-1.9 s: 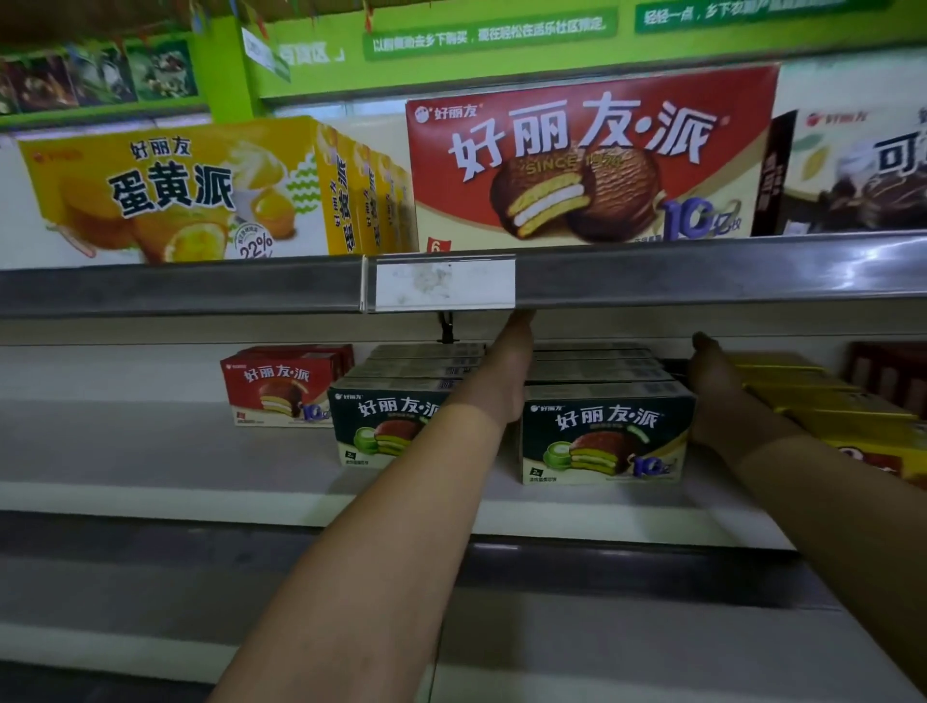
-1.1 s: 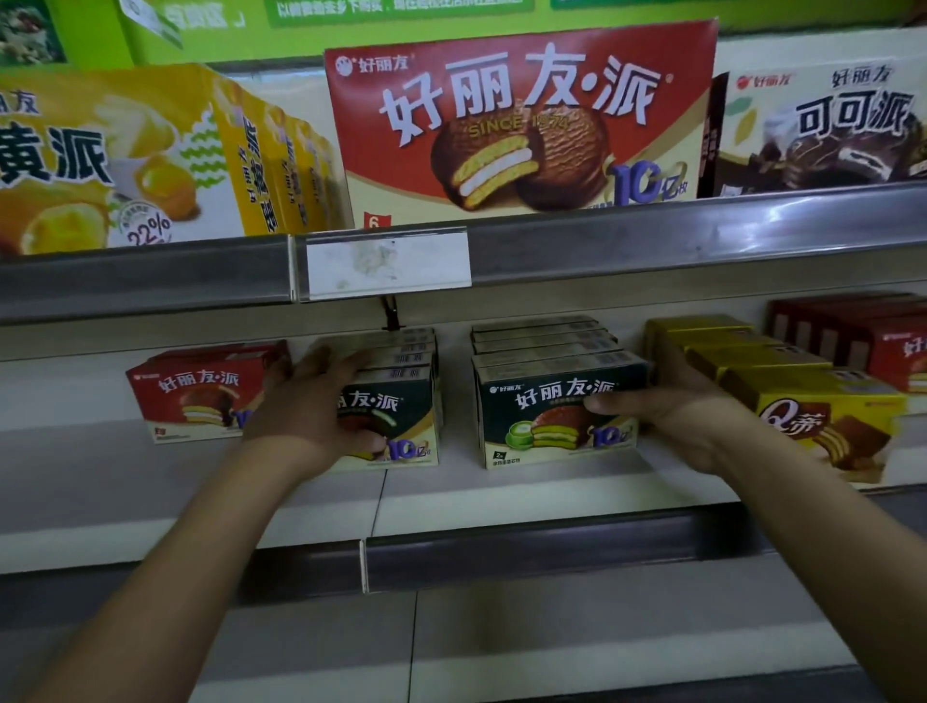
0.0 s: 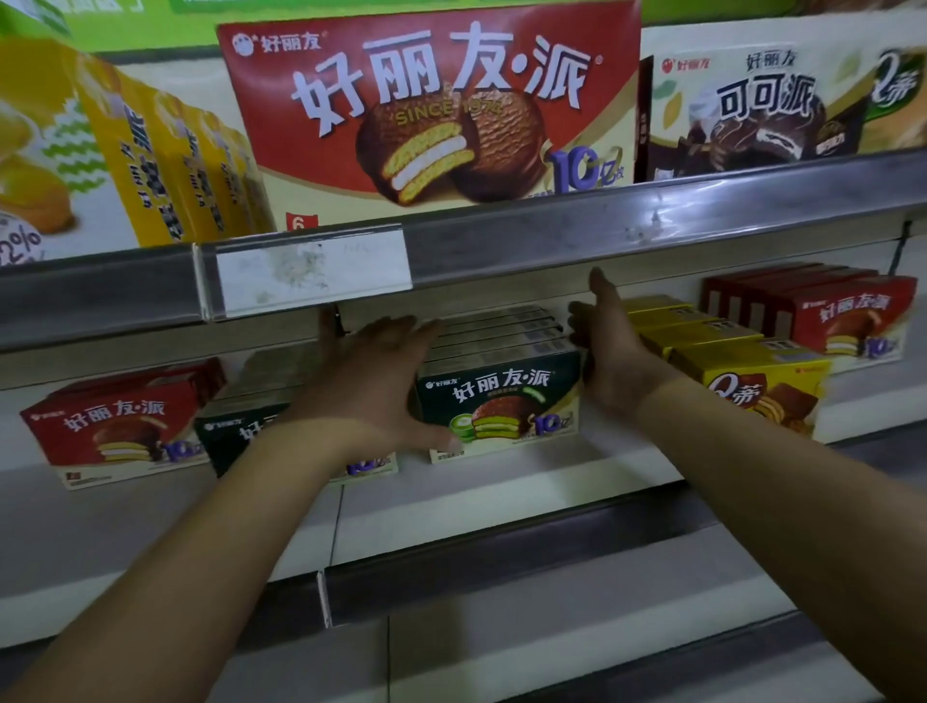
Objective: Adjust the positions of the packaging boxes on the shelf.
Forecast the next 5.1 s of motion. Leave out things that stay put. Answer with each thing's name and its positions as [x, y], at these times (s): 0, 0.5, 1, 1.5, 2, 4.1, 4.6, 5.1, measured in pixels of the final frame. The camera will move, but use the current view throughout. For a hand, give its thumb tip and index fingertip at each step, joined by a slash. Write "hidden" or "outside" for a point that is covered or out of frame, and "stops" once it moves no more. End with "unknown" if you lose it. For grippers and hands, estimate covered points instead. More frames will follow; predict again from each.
row of dark green pie boxes: [498, 387] [494, 385] [495, 382] [487, 382] [501, 383] [475, 386] stops
row of yellow Q cake boxes: [724, 370] [724, 370] [724, 370] [724, 370] [724, 370] [665, 381] [695, 381] [685, 383]
left hand: [467, 441]/[441, 310] [486, 425]/[484, 330] [481, 419]/[479, 327] [472, 418]/[471, 328] [528, 394]/[491, 303] [595, 281]/[602, 318] [650, 322]/[683, 344] [631, 324]/[665, 349]
right hand: [589, 268]/[560, 309] [556, 295]/[511, 340] [575, 288]/[527, 333] [561, 288]/[511, 336] [603, 270]/[585, 320] [683, 283]/[655, 312] [755, 307]/[696, 344] [738, 301]/[674, 346]

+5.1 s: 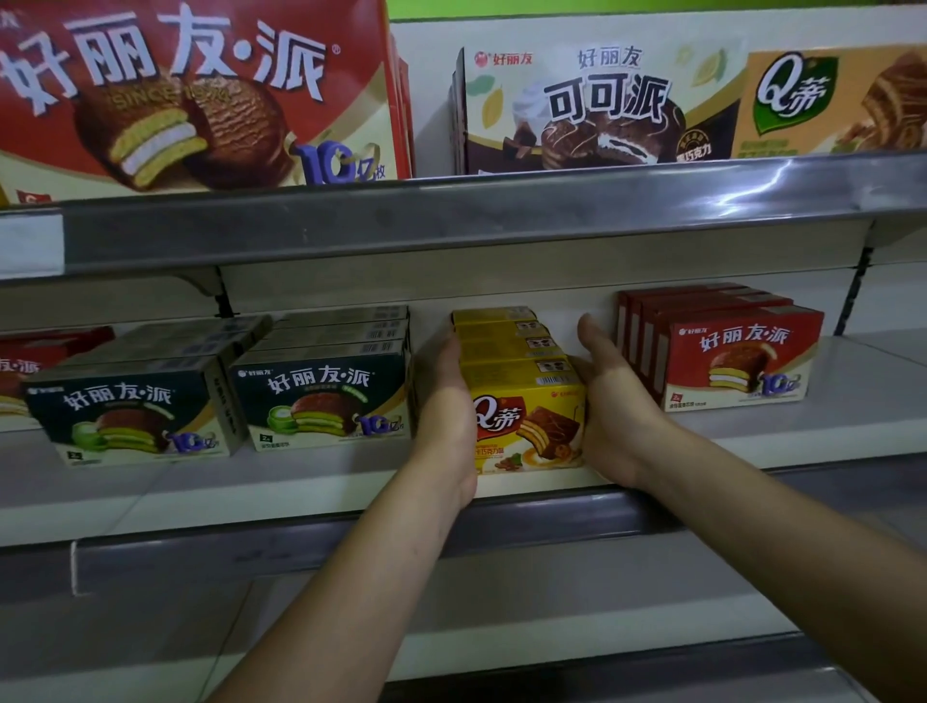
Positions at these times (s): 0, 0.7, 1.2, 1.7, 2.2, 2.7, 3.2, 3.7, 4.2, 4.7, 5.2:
row of red chocolate pie boxes: [724, 348] [724, 348] [724, 348] [724, 348] [722, 347] [713, 345] [665, 344] [658, 344] stops
left hand: [456, 333]/[509, 363] [502, 313]/[513, 303] [693, 288]/[642, 278] [691, 249]/[651, 285] [660, 268]/[702, 300] [668, 263]/[698, 301] [624, 265]/[638, 295] [615, 267]/[619, 295] [597, 264]/[603, 280] [603, 265]/[630, 295] [588, 260]/[614, 298]
right hand: [580, 319]/[519, 360] [662, 315]/[642, 332] [804, 298]/[744, 306] [863, 256]/[816, 267] [815, 262]/[766, 290] [787, 263]/[739, 291] [732, 271]/[689, 296] [726, 270]/[680, 298] [730, 275]/[681, 292] [734, 280]/[683, 305] [742, 280]/[680, 304]

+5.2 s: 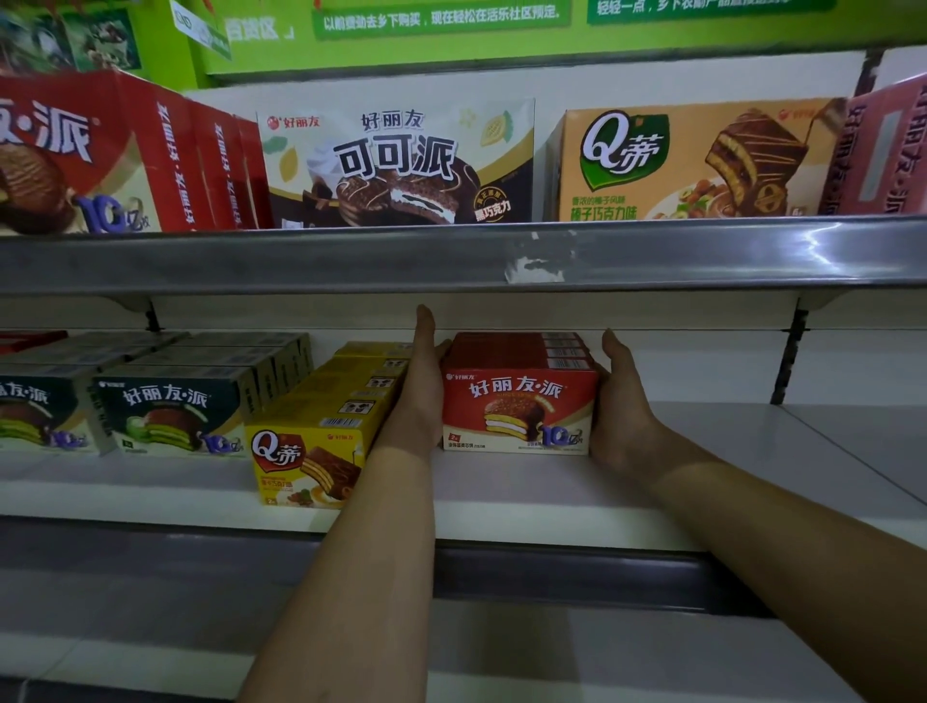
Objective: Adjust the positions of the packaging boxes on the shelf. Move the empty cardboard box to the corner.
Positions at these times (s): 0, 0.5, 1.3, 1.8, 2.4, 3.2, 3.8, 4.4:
left hand: [429, 305]/[480, 344] [447, 311]/[492, 345] [410, 352]/[431, 317] outside unknown
right hand: [606, 336]/[547, 355] [606, 329]/[541, 359] [630, 332]/[616, 341] outside/[262, 599] unknown

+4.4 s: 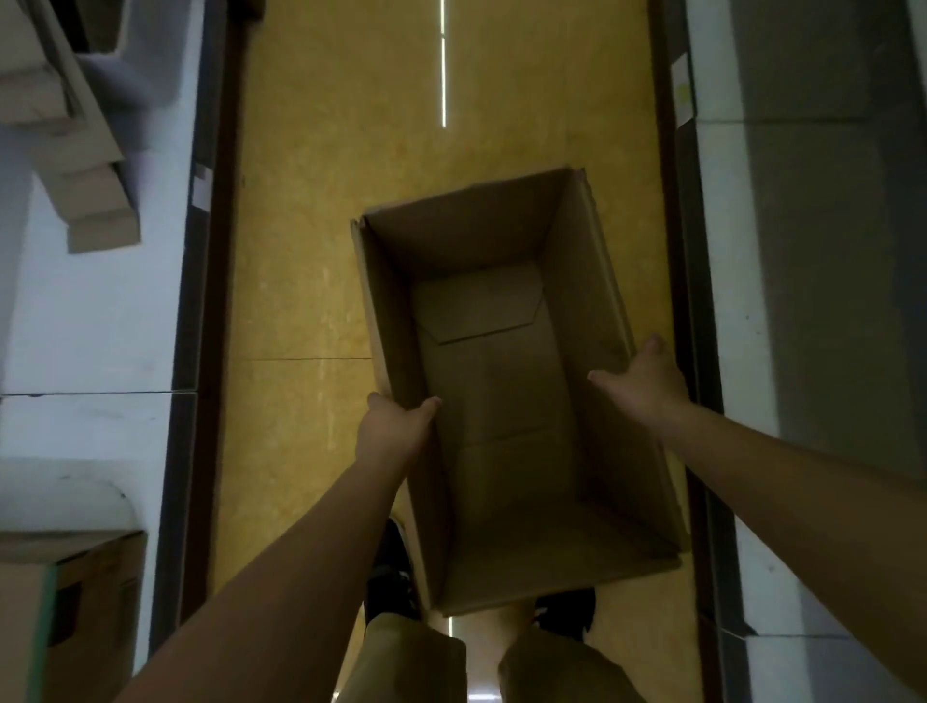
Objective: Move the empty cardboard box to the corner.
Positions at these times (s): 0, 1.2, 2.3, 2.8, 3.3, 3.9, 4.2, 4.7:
empty brown cardboard box: [510, 391] [502, 325] hidden hidden hidden hidden hidden hidden
left hand: [435, 396]/[389, 400] [344, 294]/[331, 269] unknown
right hand: [587, 370]/[649, 332] [673, 294]/[675, 285] unknown

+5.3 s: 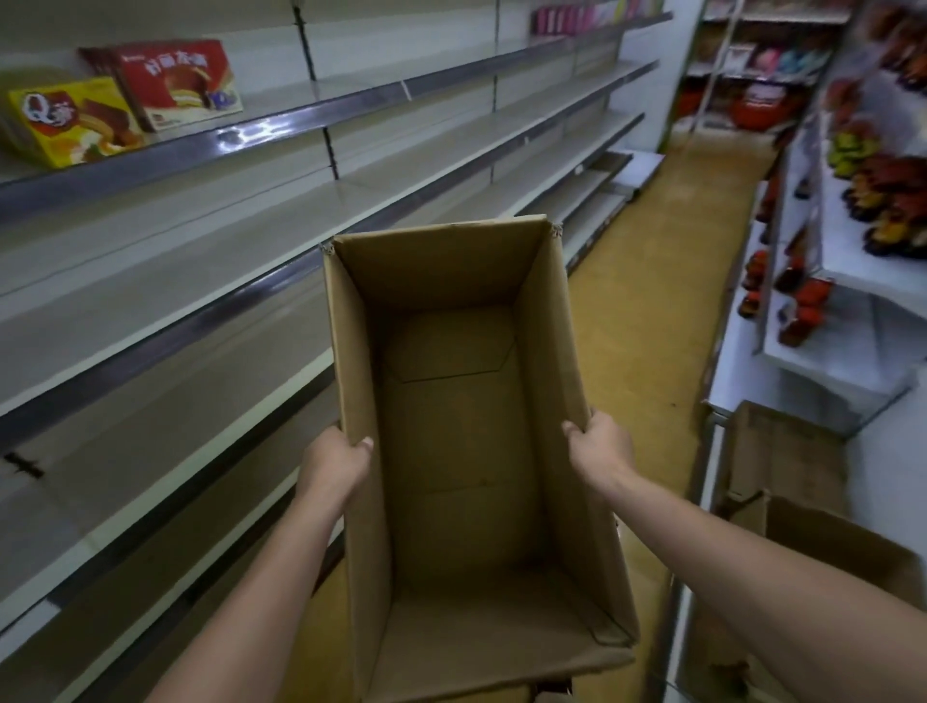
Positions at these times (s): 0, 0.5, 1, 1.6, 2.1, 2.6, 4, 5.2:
empty brown cardboard box: [466, 457] [546, 378] [612, 296] [634, 238] [650, 183] [687, 152] [723, 97] [720, 87]
left hand: [367, 438]/[354, 443] [463, 344]/[449, 348] [536, 268]/[521, 270] [576, 207]/[567, 211] [605, 156]/[599, 157] [649, 124]/[643, 125] [695, 81]/[690, 83] [697, 74]/[692, 76]
right hand: [571, 419]/[583, 413] [644, 365]/[655, 370] [704, 293]/[716, 298] [707, 234]/[714, 245] [718, 187]/[716, 198] [747, 151]/[750, 163] [768, 94]/[772, 101] [752, 84]/[754, 90]

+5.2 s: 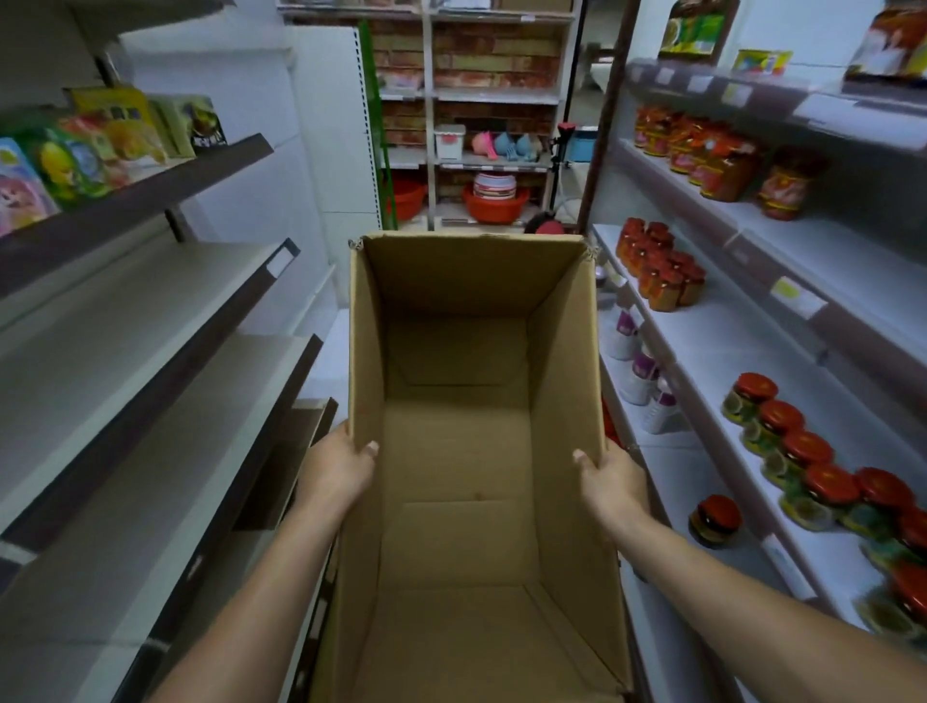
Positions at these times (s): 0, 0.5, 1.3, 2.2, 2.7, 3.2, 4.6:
empty brown cardboard box: [475, 471] [444, 352] [446, 276] [393, 254] [377, 258] [368, 283] [345, 324]
left hand: [373, 438]/[362, 428] [370, 325]/[362, 326] [394, 260]/[387, 261] [351, 245]/[346, 247] [341, 249]/[338, 252] [331, 275]/[328, 276] [324, 329]/[309, 315]
right hand: [579, 449]/[587, 452] [518, 339]/[523, 342] [494, 264]/[497, 270] [431, 250]/[434, 254] [413, 261]/[415, 265] [399, 288]/[402, 293] [372, 335]/[372, 339]

